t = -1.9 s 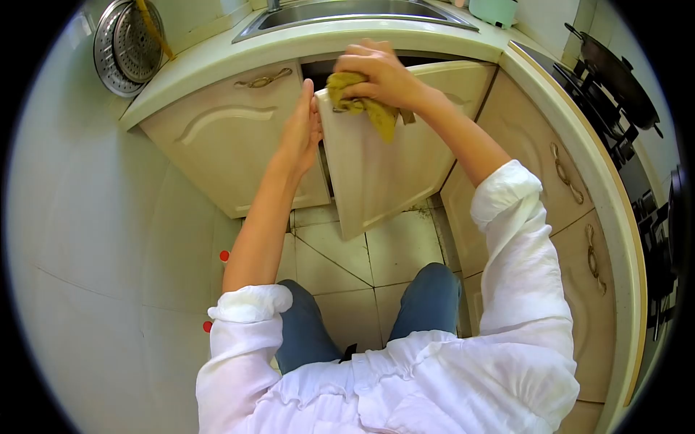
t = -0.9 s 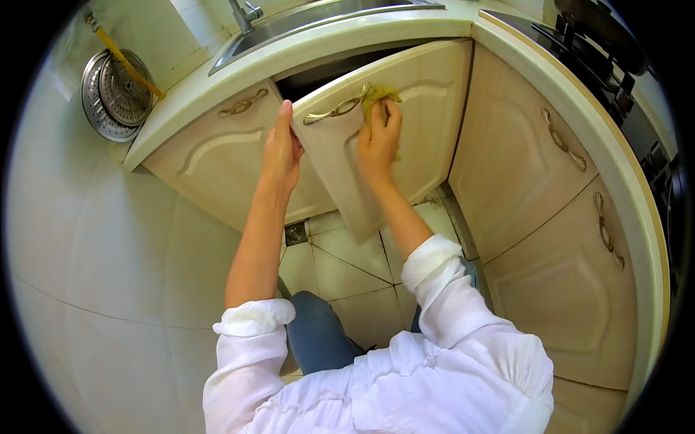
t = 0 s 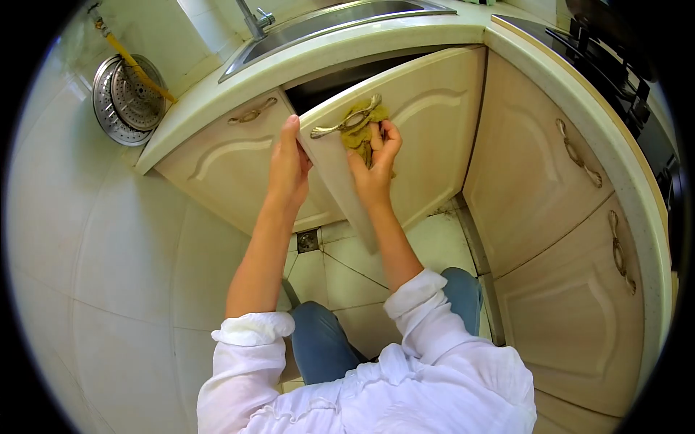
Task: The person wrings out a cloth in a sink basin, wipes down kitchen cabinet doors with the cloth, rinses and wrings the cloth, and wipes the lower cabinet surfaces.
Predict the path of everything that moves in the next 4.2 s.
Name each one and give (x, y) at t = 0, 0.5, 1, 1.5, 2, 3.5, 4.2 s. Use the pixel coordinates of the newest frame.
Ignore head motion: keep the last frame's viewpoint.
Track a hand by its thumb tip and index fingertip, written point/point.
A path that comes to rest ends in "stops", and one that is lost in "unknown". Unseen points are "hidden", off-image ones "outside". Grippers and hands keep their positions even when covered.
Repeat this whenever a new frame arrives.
yellow-green cloth: (362, 127) (367, 156) (399, 111) (389, 113) (368, 111) (334, 147) (331, 149)
cream cabinet door with metal handle: (404, 146) (402, 144) (388, 157) (382, 169) (373, 169) (389, 159) (387, 149)
right hand: (346, 157)/(366, 125) (381, 159)/(382, 128) (367, 90)/(360, 76) (363, 101)/(349, 88) (347, 106)/(332, 92) (318, 176)/(301, 154) (314, 145)/(331, 118)

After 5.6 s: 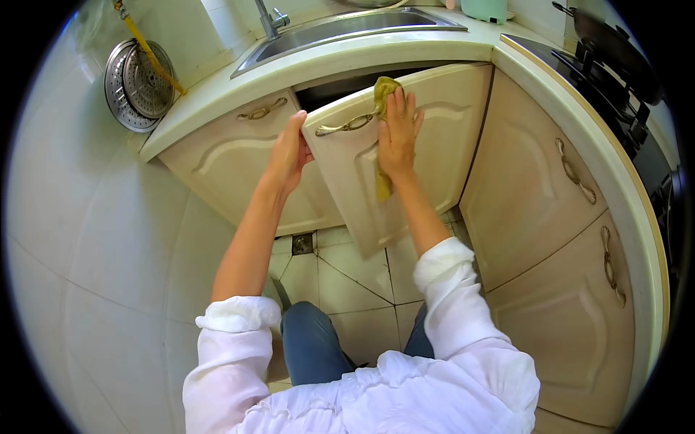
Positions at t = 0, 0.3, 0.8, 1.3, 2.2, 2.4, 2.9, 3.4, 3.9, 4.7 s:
yellow-green cloth: (384, 119) (396, 154) (401, 159) (396, 153) (365, 201) (345, 228) (373, 217) (403, 161) (414, 99) (451, 92)
cream cabinet door with metal handle: (406, 154) (404, 158) (406, 160) (406, 159) (397, 151) (397, 139) stops
left hand: (304, 112)/(323, 121) (304, 113)/(321, 123) (303, 113)/(323, 122) (303, 114)/(322, 122) (293, 147)/(293, 137) (331, 210)/(316, 189) (350, 201)/(353, 199) (364, 165)/(369, 139) (402, 138)/(419, 113) (421, 127)/(449, 111)
right hand: (388, 120)/(395, 91) (395, 130)/(393, 107) (401, 125)/(398, 111) (395, 114)/(396, 103) (335, 201)/(326, 192) (353, 201)/(349, 191) (385, 212)/(388, 205) (405, 161)/(404, 146) (402, 112)/(401, 97) (423, 104)/(429, 94)

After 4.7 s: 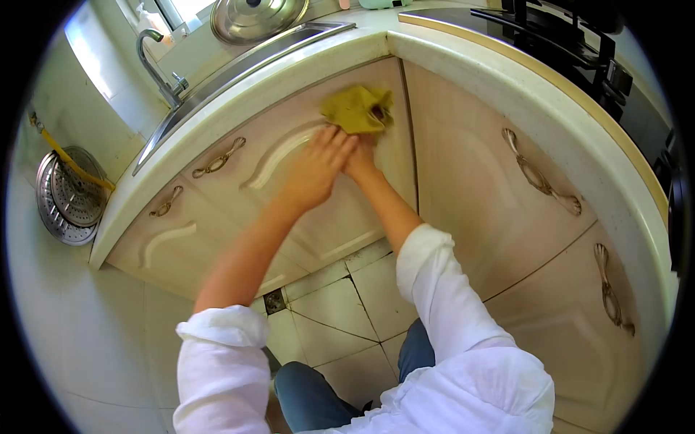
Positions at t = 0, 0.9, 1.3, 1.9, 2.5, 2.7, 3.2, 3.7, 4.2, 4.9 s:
yellow-green cloth: (356, 109) (392, 99) (393, 85) (395, 170) (414, 195) (413, 211) (385, 138) (384, 142) (279, 202) (352, 234)
left hand: (328, 168)/(353, 137) (292, 170)/(317, 146) (296, 172)/(316, 147) (287, 217)/(305, 196) (330, 274)/(332, 250) (338, 278)/(343, 256) (363, 190)/(385, 169) (363, 165)/(375, 143) (271, 237)/(268, 214) (333, 251)/(342, 235)
right hand: (326, 137)/(332, 121) (355, 116)/(368, 118) (355, 98)/(379, 88) (363, 186)/(375, 169) (386, 205)/(406, 194) (396, 210)/(408, 210) (355, 151)/(369, 137) (354, 159)/(370, 135) (268, 229)/(262, 209) (327, 242)/(335, 223)

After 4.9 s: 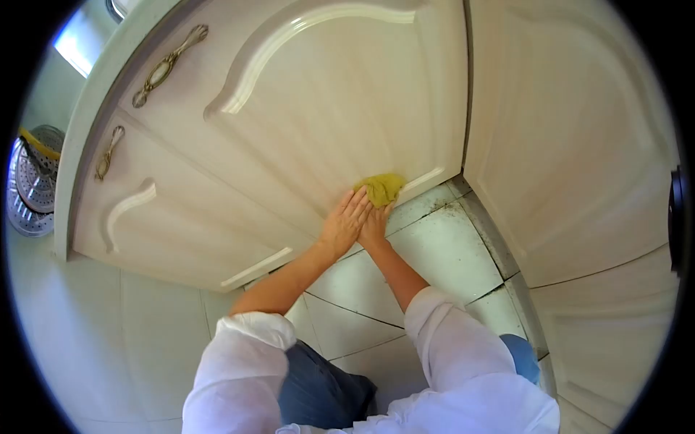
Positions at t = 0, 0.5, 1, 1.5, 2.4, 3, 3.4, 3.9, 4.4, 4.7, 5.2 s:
yellow-green cloth: (381, 188) (401, 49) (372, 32) (445, 152) (461, 165) (357, 221) (319, 244) (454, 186) (457, 167) (455, 172) (451, 200)
left hand: (355, 212)/(368, 189) (358, 105)/(375, 66) (359, 117)/(367, 78) (419, 176)/(432, 152) (442, 202)/(451, 176) (323, 250)/(328, 242) (324, 261)/(313, 253) (428, 220)/(422, 207) (424, 215)/(427, 201) (423, 218)/(424, 208) (439, 207)/(440, 204)
right hand: (345, 200)/(357, 173) (340, 86)/(364, 50) (343, 98)/(359, 62) (402, 158)/(424, 140) (434, 172)/(436, 168) (327, 234)/(346, 213) (319, 255)/(329, 235) (453, 190)/(453, 186) (439, 171)/(449, 164) (438, 177)/(445, 172) (470, 193)/(464, 189)

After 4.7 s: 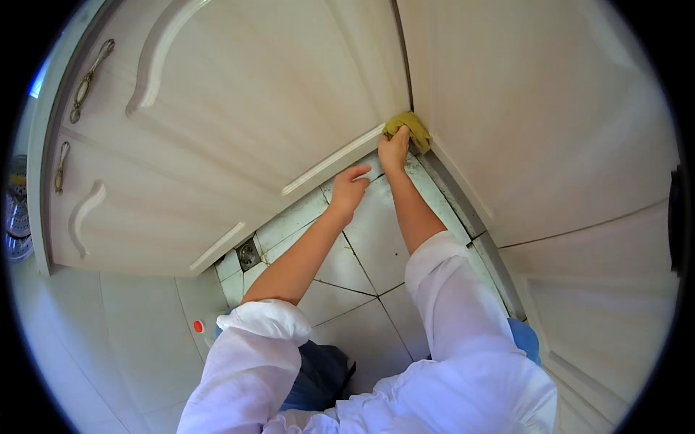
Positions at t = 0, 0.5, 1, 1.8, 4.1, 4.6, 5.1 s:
yellow-green cloth: (407, 128) (402, 158) (373, 154) (205, 156) (190, 5) (120, 40) (115, 125)
left hand: (370, 181)/(372, 170) (387, 167)/(390, 164) (342, 176)/(346, 163) (209, 195)/(193, 178) (199, 77)/(152, 38) (160, 108)/(109, 79) (153, 152)/(101, 151)
right hand: (388, 136)/(396, 129) (422, 149)/(415, 145) (348, 163)/(354, 149) (202, 191)/(202, 170) unknown

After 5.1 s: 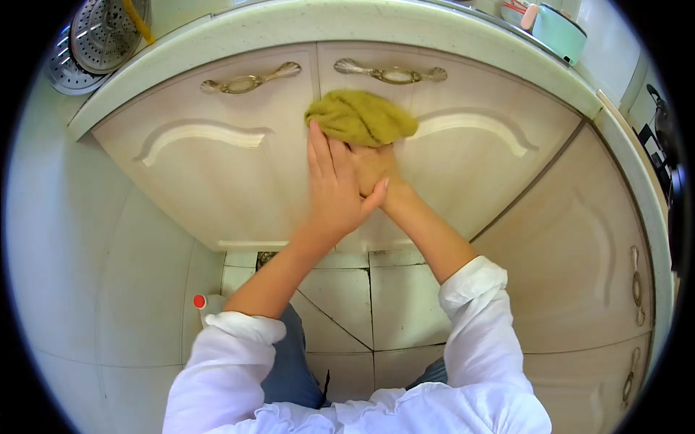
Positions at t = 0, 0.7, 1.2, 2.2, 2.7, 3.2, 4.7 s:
yellow-green cloth: (361, 117) (366, 100) (364, 101) (357, 174) (353, 254) (448, 279) (330, 37)
left hand: (385, 182)/(345, 130) (379, 177)/(330, 92) (370, 151)/(322, 75) (361, 201)/(346, 169) (366, 267)/(354, 253) (433, 282)/(431, 285) (347, 12)/(335, 30)
right hand: (331, 159)/(323, 128) (327, 141)/(326, 106) (325, 151)/(327, 113) (334, 199)/(339, 180) (360, 255)/(350, 250) (427, 312)/(425, 296) (351, 52)/(341, 48)

